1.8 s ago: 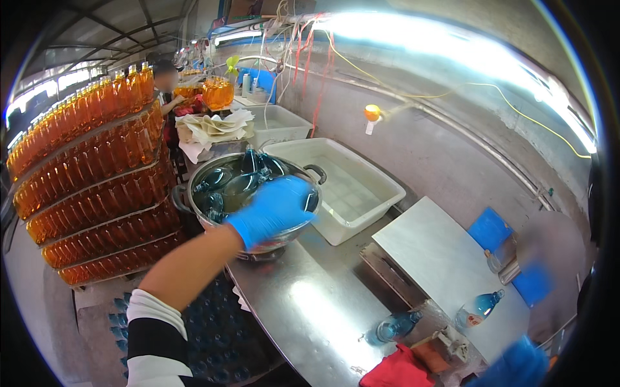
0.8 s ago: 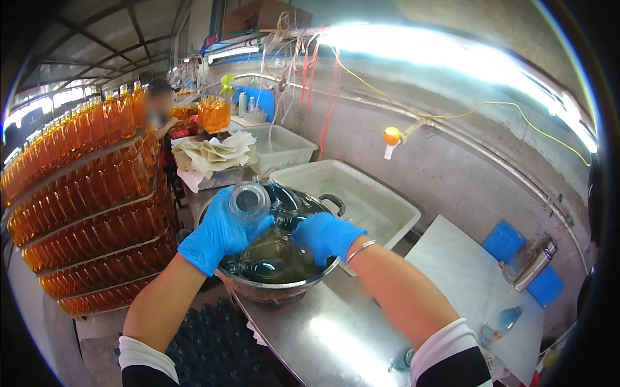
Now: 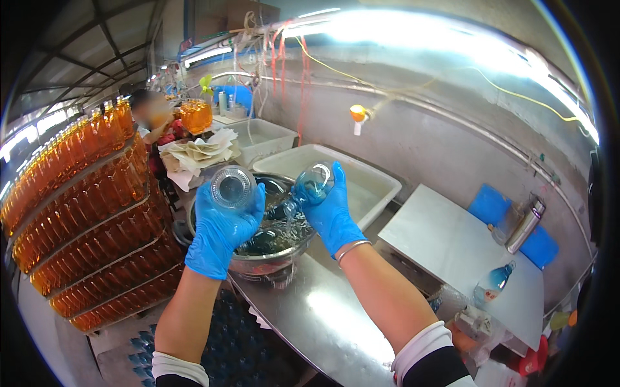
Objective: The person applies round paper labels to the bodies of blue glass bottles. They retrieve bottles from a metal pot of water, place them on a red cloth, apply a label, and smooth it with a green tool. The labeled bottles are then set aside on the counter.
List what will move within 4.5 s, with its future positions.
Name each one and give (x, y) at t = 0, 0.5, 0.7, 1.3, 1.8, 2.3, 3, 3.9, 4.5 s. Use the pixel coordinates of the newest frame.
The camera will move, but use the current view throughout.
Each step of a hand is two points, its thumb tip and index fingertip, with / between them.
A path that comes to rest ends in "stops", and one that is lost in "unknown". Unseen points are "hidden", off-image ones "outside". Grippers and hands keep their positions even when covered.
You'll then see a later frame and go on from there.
blue glass bottle: (233, 190) (244, 187) (243, 193) (255, 194) (369, 318) stops
blue glass bottle: (313, 185) (304, 175) (318, 180) (346, 175) (380, 291) (388, 288) stops
blue glass bottle: hidden hidden hidden hidden hidden hidden (259, 223) (253, 207) (235, 194)
blue glass bottle: hidden hidden hidden hidden hidden (298, 210) (285, 214) (294, 190) (315, 175)
left hand: (219, 173)/(242, 171) (242, 170)/(256, 166) (240, 177)/(255, 174) (240, 176)/(263, 172) (379, 336)/(372, 301) (303, 254)/(291, 240) (276, 236)/(265, 225) (241, 202)/(249, 202) (235, 191)/(246, 183)
right hand: (336, 161)/(314, 164) (295, 168)/(314, 157) (311, 169)/(318, 163) (339, 165)/(349, 156) (382, 279)/(384, 279) (379, 274)/(380, 273) (292, 218)/(280, 213) (295, 157)/(296, 163) (301, 201)/(306, 198)

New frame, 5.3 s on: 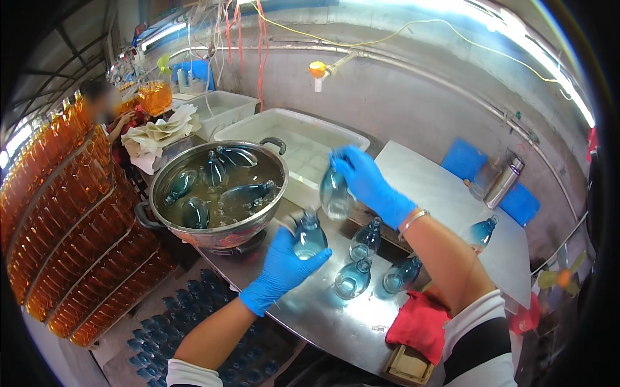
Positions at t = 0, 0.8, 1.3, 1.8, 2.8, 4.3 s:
blue glass bottle: (309, 236) (321, 262) stops
blue glass bottle: (335, 190) (335, 234) stops
blue glass bottle: (196, 212) (198, 214) (195, 216) (181, 162) (296, 187) (304, 232)
blue glass bottle: (246, 196) (244, 198) (234, 209) (238, 143) (374, 144) (395, 292)
blue glass bottle: (237, 157) (237, 157) (237, 157) hidden hidden (264, 176)
left hand: (329, 255)/(309, 216) (210, 210)/(193, 194) (214, 213)/(197, 188) (197, 171)/(170, 149) (278, 188)/(287, 172) (272, 174)/(263, 165)
right hand: (335, 163)/(336, 158) (276, 195)/(275, 183) (244, 210)/(238, 203) (236, 159)/(243, 126) (385, 117)/(376, 112) (372, 326)/(375, 313)

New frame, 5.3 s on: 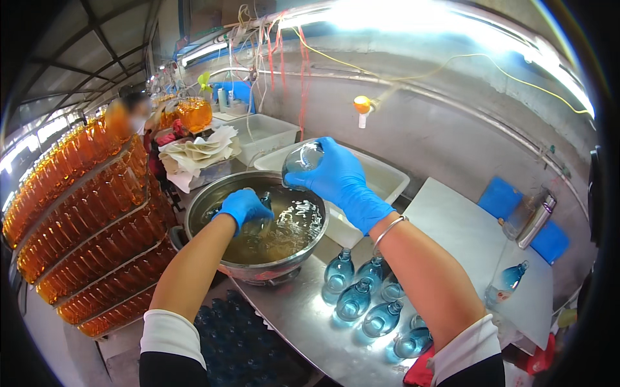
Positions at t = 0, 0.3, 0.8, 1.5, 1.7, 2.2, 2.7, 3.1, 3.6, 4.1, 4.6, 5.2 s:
blue glass bottle: (302, 164) (314, 177) (306, 194) (361, 228) (419, 294) (358, 346) (346, 330) stops
blue glass bottle: (258, 215) (262, 210) (236, 169) (264, 202) (312, 283) (326, 301) stops
blue glass bottle: (227, 203) (227, 203) (227, 203) (227, 203) (227, 203) (227, 203) (238, 197) (240, 202) (218, 182) (219, 172) (239, 148) (460, 349)
left hand: (268, 213)/(250, 199) (267, 229)/(254, 204) (256, 194)/(252, 193) (256, 234)/(265, 183) (327, 322)/(311, 257) (332, 316)/(317, 285) (250, 209)/(246, 184) (237, 208)/(243, 182) (217, 169)/(220, 161) (240, 199)/(236, 168) (260, 160)/(258, 149) (451, 371)/(475, 361)
right hand: (292, 179)/(315, 146) (306, 182)/(331, 162) (286, 195)/(321, 180) (374, 232)/(367, 216) (446, 295)/(415, 279) (340, 360)/(371, 327) (333, 359)/(368, 326) (427, 377)/(433, 363) (460, 386)/(472, 362) outside/(452, 365) outside outside

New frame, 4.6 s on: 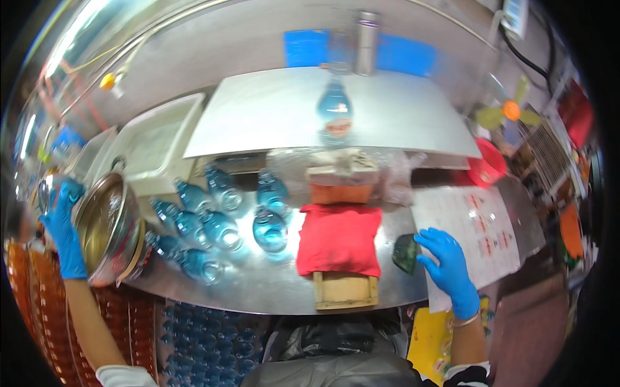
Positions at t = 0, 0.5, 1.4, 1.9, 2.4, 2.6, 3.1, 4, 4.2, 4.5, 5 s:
blue glass bottle: (58, 193) (364, 201) (366, 200) (361, 196) (358, 197) (356, 198) (352, 194) (351, 195) (354, 200) (358, 206) (357, 210)
green smoothing tool: (405, 253) (409, 248) (518, 262) (516, 262) (516, 263) (511, 260) (411, 229) (395, 221) stops
round label with red characters: hidden (509, 235) (509, 242) (509, 245) (508, 245) (511, 234) (368, 197) (353, 193) (356, 202) (360, 209) (355, 212)
left hand: (66, 190)/(64, 184) (337, 241)/(358, 217) (349, 227)/(325, 189) (366, 228)/(331, 193) (355, 225)/(333, 197) (354, 225)/(332, 195) (340, 213)/(333, 192) (341, 216)/(334, 194) (349, 224)/(333, 195) (357, 231)/(333, 196) (329, 213)/(326, 195)
right hand: (420, 260)/(421, 238) (411, 254)/(407, 244) (509, 249)/(515, 250) (512, 244)/(520, 247) (513, 246)/(518, 251) (518, 235)/(521, 235) (376, 213)/(371, 206) (362, 205)/(361, 195) (358, 209)/(358, 192) (360, 205)/(359, 188) (354, 194)/(353, 188)

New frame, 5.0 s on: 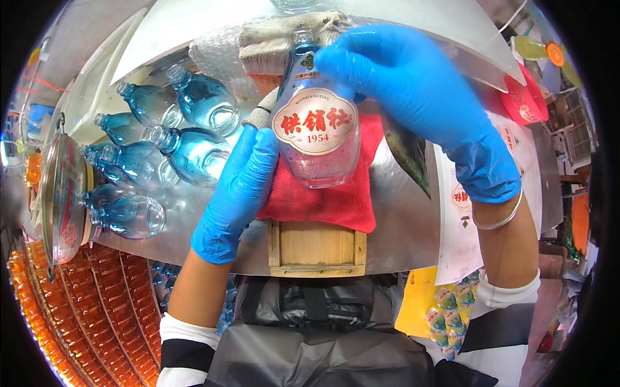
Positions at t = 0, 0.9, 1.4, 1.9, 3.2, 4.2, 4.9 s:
blue glass bottle: (315, 118) (300, 136) (318, 116) (329, 114) (319, 117) stops
green smoothing tool: (407, 155) (530, 121) (542, 142) (418, 162) (387, 217) (383, 219) (390, 215)
round label with red characters: (314, 122) (520, 96) (517, 88) (337, 134) (325, 120) (320, 119) (317, 118)
left hand: (272, 124)/(283, 92) (260, 141)/(267, 113) (331, 175)/(284, 81) (332, 177)/(284, 99) (314, 149)/(292, 85) (307, 157)/(291, 93) (306, 158)/(287, 95)
right hand: (321, 85)/(321, 74) (529, 97)/(531, 102) (539, 94)/(538, 83) (343, 94)/(340, 87) (353, 149)/(366, 148) (351, 150)/(364, 149) (383, 121)/(368, 141)

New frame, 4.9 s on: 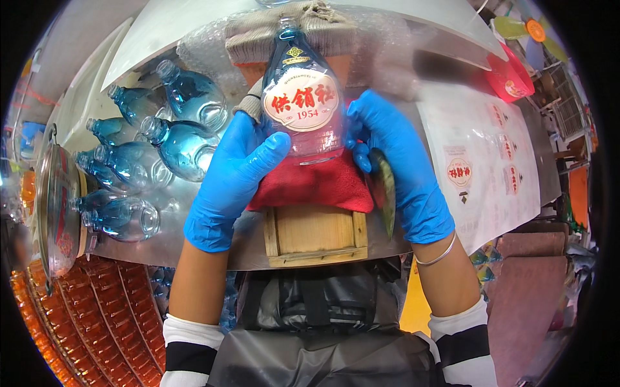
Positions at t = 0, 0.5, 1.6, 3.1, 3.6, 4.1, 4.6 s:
blue glass bottle: (300, 99) (300, 99) (306, 109) (304, 102) (307, 103) (306, 110) (307, 110)
green smoothing tool: (384, 191) (351, 169) (368, 178) (339, 152) (344, 7) (370, 174) (362, 169)
round label with red characters: (300, 101) (302, 103) (308, 118) (308, 122) (312, 124) (312, 131) (313, 129)
left hand: (292, 137)/(270, 84) (301, 144)/(272, 84) (313, 170)/(266, 92) (262, 43)/(308, 58) (295, 117)/(284, 82) (295, 116)/(285, 90) (287, 104)/(285, 90)
right hand: (366, 97)/(354, 120) (357, 159)/(368, 151) (387, 193)/(370, 195) (354, 166)/(322, 136) outside (327, 131)/(354, 120) (323, 111)/(345, 114)

